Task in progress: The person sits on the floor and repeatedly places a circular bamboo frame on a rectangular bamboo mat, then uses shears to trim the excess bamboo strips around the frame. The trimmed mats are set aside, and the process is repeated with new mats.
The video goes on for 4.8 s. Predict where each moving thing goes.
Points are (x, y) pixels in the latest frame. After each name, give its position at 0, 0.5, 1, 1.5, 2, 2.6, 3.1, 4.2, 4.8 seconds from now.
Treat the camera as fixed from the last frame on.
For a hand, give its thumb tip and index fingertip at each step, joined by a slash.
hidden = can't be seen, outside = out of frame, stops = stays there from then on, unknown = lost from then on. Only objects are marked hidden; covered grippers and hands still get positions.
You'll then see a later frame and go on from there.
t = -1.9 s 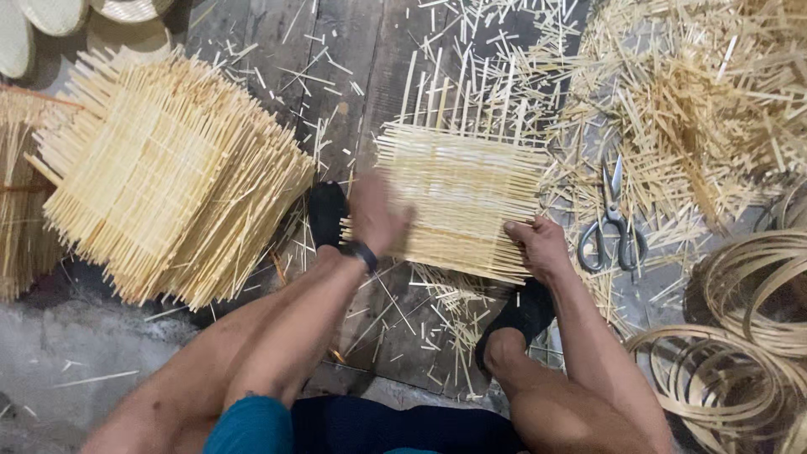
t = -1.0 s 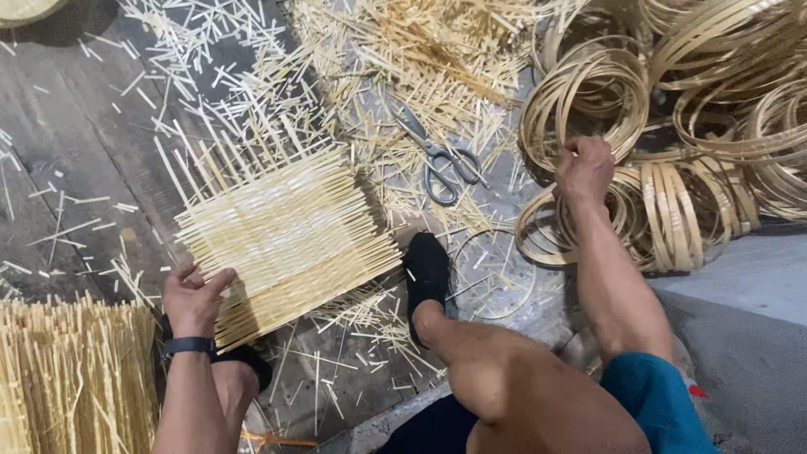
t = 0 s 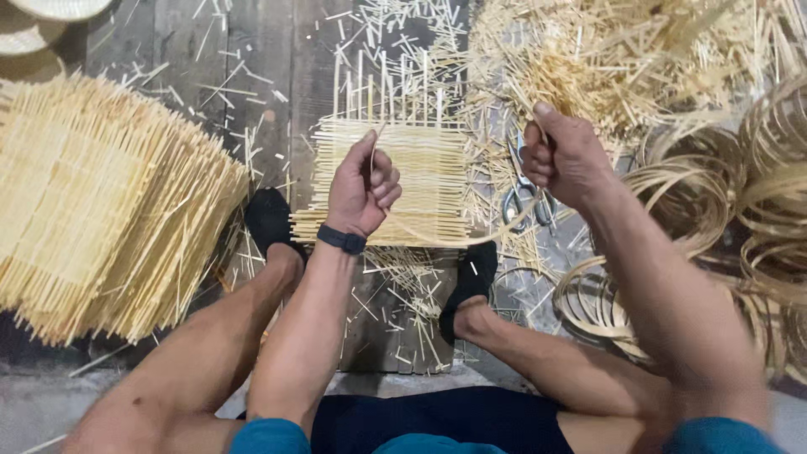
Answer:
woven bamboo mat: (401, 183) (401, 183) (401, 183) (401, 183) (401, 183) (383, 160) (384, 157) (373, 187) (375, 197)
circular bamboo frame: (451, 189) (384, 141) (380, 172) (385, 177) (384, 180) (377, 183) (379, 175) (374, 188) (372, 195)
left hand: (367, 135)/(376, 168) (302, 154)/(315, 146) (328, 180)/(318, 170) (333, 186)/(328, 177) (332, 192)/(327, 181) (345, 142)/(334, 130) (360, 129)/(363, 132) (349, 124)/(339, 138) (324, 168)/(325, 168)
right hand: (537, 105)/(539, 143) (452, 145)/(452, 134) (433, 171)/(434, 163) (437, 172)/(439, 165) (434, 175)/(434, 171) (362, 229)/(365, 181) (355, 219)/(352, 188) (419, 131)/(419, 126) (330, 154)/(350, 150)

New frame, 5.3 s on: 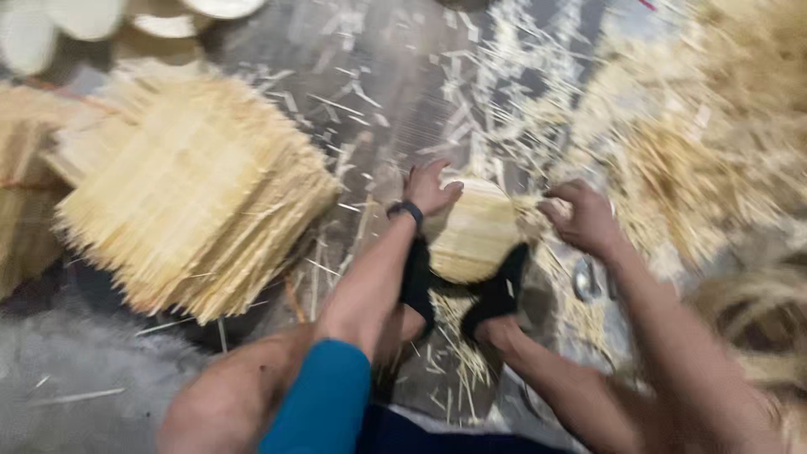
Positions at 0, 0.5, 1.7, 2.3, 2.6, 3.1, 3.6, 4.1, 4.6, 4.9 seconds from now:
woven bamboo mat: (472, 230) (511, 218) (487, 235) (485, 242) (496, 246) (495, 247) (499, 258) (489, 251) (484, 240) (492, 245)
circular bamboo frame: (472, 230) (509, 221) (486, 235) (482, 240) (495, 245) (494, 246) (499, 256) (487, 251) (483, 240) (491, 248)
metal shears: (590, 271) (590, 271) (640, 270) (568, 277) (548, 249) (545, 246) (570, 268) (552, 264) (554, 256) (550, 250)
round wooden mold with handle: hidden (514, 215) (490, 236) (487, 241) (499, 246) (499, 247) (501, 261) (491, 254) (484, 243) (492, 249)
left hand: (456, 188)/(442, 160) (480, 247)/(515, 234) (495, 264)/(485, 201) (491, 269)/(489, 205) (517, 278)/(496, 212) (501, 282)/(503, 220) (494, 296)/(517, 232) (500, 265)/(507, 229) (506, 265)/(507, 227) (507, 274)/(519, 238)
right hand: (543, 206)/(546, 195) (614, 314)/(615, 313) (599, 284)/(600, 287) (547, 286)/(560, 299) (547, 270)/(576, 265) (551, 266)/(570, 256) (566, 287)/(592, 279) (557, 281)/(572, 271) (559, 274)/(573, 265) (557, 268)/(573, 261)

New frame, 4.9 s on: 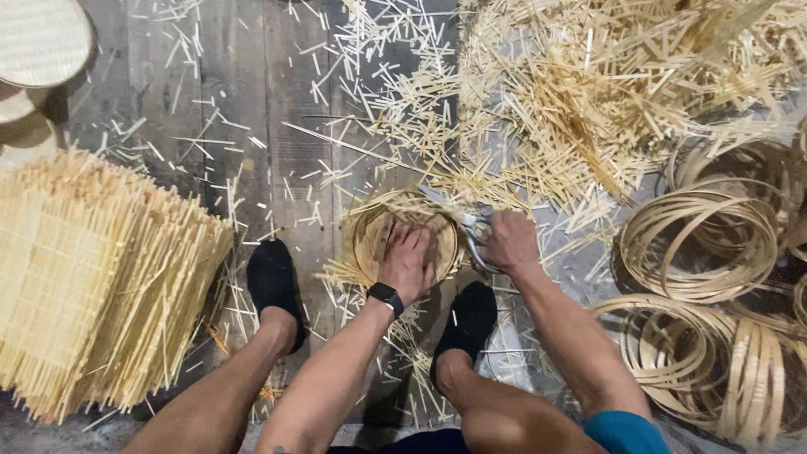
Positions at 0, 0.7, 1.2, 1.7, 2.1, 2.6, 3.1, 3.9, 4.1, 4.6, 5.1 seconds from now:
woven bamboo mat: (401, 242) (394, 231) (404, 235) (403, 233) (401, 238) (397, 241) (398, 236) (399, 250) (395, 250) (405, 260) (391, 266)
circular bamboo frame: (402, 245) (395, 231) (405, 235) (404, 234) (402, 239) (399, 241) (400, 236) (400, 250) (397, 250) (405, 260) (391, 266)
metal shears: (469, 222) (471, 220) (481, 221) (470, 224) (472, 223) (463, 218) (465, 217) (461, 220) (474, 227) (530, 222) (530, 222)
round wooden mold with handle: (403, 245) (398, 234) (404, 236) (403, 237) (401, 239) (400, 243) (399, 240) (402, 252) (400, 254) (404, 269) (385, 272)
left hand: (427, 265)/(426, 226) (437, 248)/(385, 209) (428, 266)/(413, 213) (434, 254)/(415, 203) (427, 267)/(417, 212) (407, 278)/(427, 226) (430, 249)/(414, 212) (412, 284)/(429, 250) (409, 284)/(426, 258) (408, 217)/(402, 198) (406, 220)/(399, 212)
right hand: (484, 236)/(497, 223) (477, 238)/(503, 219) (486, 232)/(505, 220) (473, 247)/(497, 236) (475, 243)/(502, 217) (472, 236)/(491, 214) (476, 238)/(496, 223) (477, 237)/(491, 213) (485, 240)/(502, 226) (470, 268)/(487, 244) (433, 250)/(438, 251)

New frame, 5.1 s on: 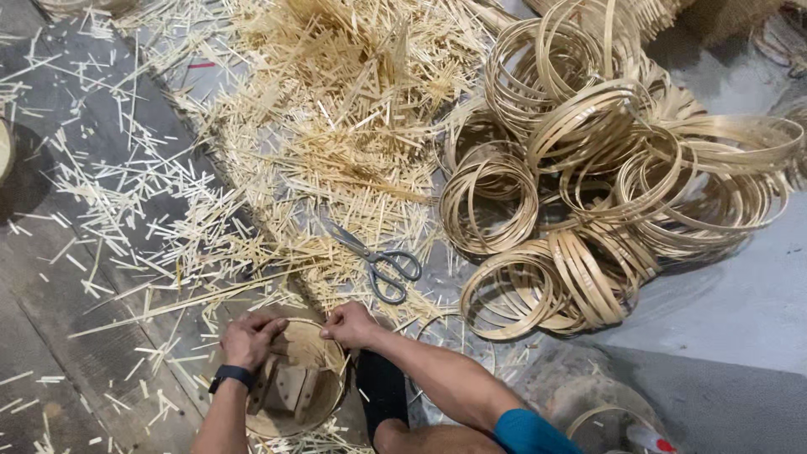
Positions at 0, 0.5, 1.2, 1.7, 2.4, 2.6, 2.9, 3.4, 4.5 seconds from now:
woven bamboo mat: (293, 376) (296, 378) (290, 360) (296, 363) (293, 312) (299, 314) (299, 327) (96, 250) outside
circular bamboo frame: (293, 376) (296, 378) (290, 360) (296, 363) (296, 311) (302, 313) (299, 327) (96, 250) outside
round wooden mold with handle: (290, 386) (294, 384) (281, 363) (292, 368) (314, 328) (317, 325) (336, 332) (371, 327) (242, 345)
left hand: (282, 326)/(274, 322) (236, 372)/(228, 378) (255, 402)/(267, 387) (300, 408)/(304, 395) (274, 344)/(264, 329) (275, 333)/(266, 320) (244, 345)/(242, 339) (111, 333)/(107, 326) outside
right hand: (323, 335)/(330, 332) (336, 338)/(344, 324) (338, 348)/(341, 353) (342, 345)/(347, 349) (314, 352)/(314, 329) (314, 350)/(316, 329) (355, 330)/(347, 317) (398, 320)/(382, 318) (320, 329)/(326, 341)

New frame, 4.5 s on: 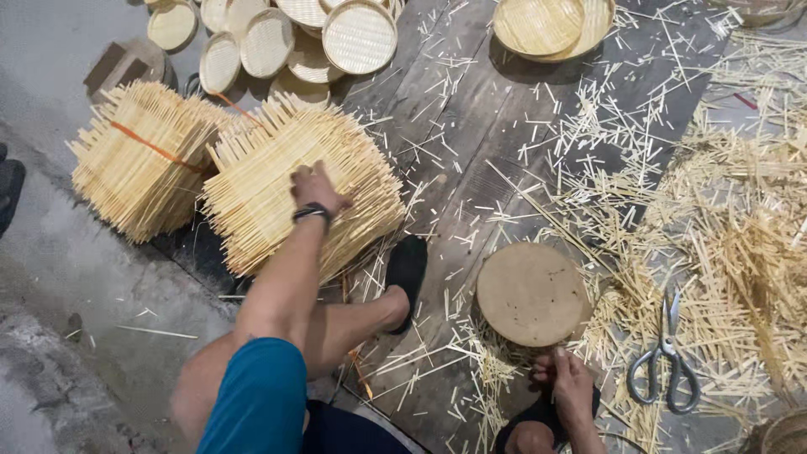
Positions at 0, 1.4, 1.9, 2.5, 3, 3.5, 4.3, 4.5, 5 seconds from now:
woven bamboo mat: (288, 183) (359, 103) (533, 274) (545, 287) (542, 298) stops
circular bamboo frame: hidden hidden hidden hidden outside (709, 357) (570, 290) (560, 289) (540, 287)
left hand: (352, 204)/(324, 163) (377, 135)/(388, 107) (485, 304)/(497, 277) (475, 267)/(472, 254) (478, 262)/(451, 217) (595, 244)/(619, 269) (504, 238)/(513, 255) (503, 245)/(505, 247) (492, 265)/(490, 257)
right hand: (561, 349)/(546, 357) (580, 344)/(564, 341) (563, 318)/(565, 314) (606, 334)/(627, 337) outside outside (659, 320)/(651, 312) (624, 313)/(628, 307) (598, 310)/(604, 306)

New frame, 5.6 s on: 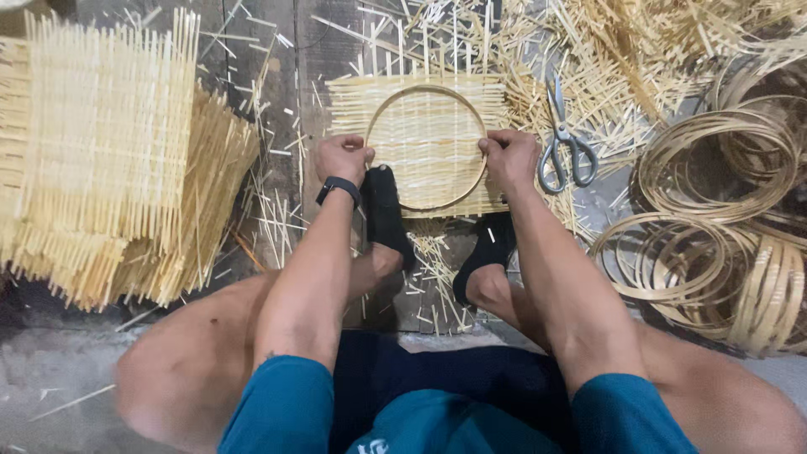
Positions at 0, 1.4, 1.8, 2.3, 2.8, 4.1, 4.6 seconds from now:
metal shears: (562, 136) (562, 136) (562, 136) (562, 136) (562, 136) (525, 155) (527, 194)
woven bamboo mat: (422, 145) (408, 123) (415, 136) (415, 142) (412, 146) (417, 140) (423, 124)
circular bamboo frame: (425, 148) (411, 132) (416, 144) (415, 150) (412, 152) (407, 144) (413, 133)
left hand: (370, 152)/(360, 144) (400, 73)/(404, 77) (402, 82)/(400, 91) (399, 88)/(390, 102) (356, 127)/(352, 130) (386, 166)/(375, 131) (436, 165)/(413, 99)
right hand: (484, 141)/(489, 133) (415, 109)/(415, 83) (423, 77)/(424, 85) (440, 84)/(444, 108) (364, 98)/(394, 95) (528, 191)/(548, 174) (514, 208)/(524, 213)

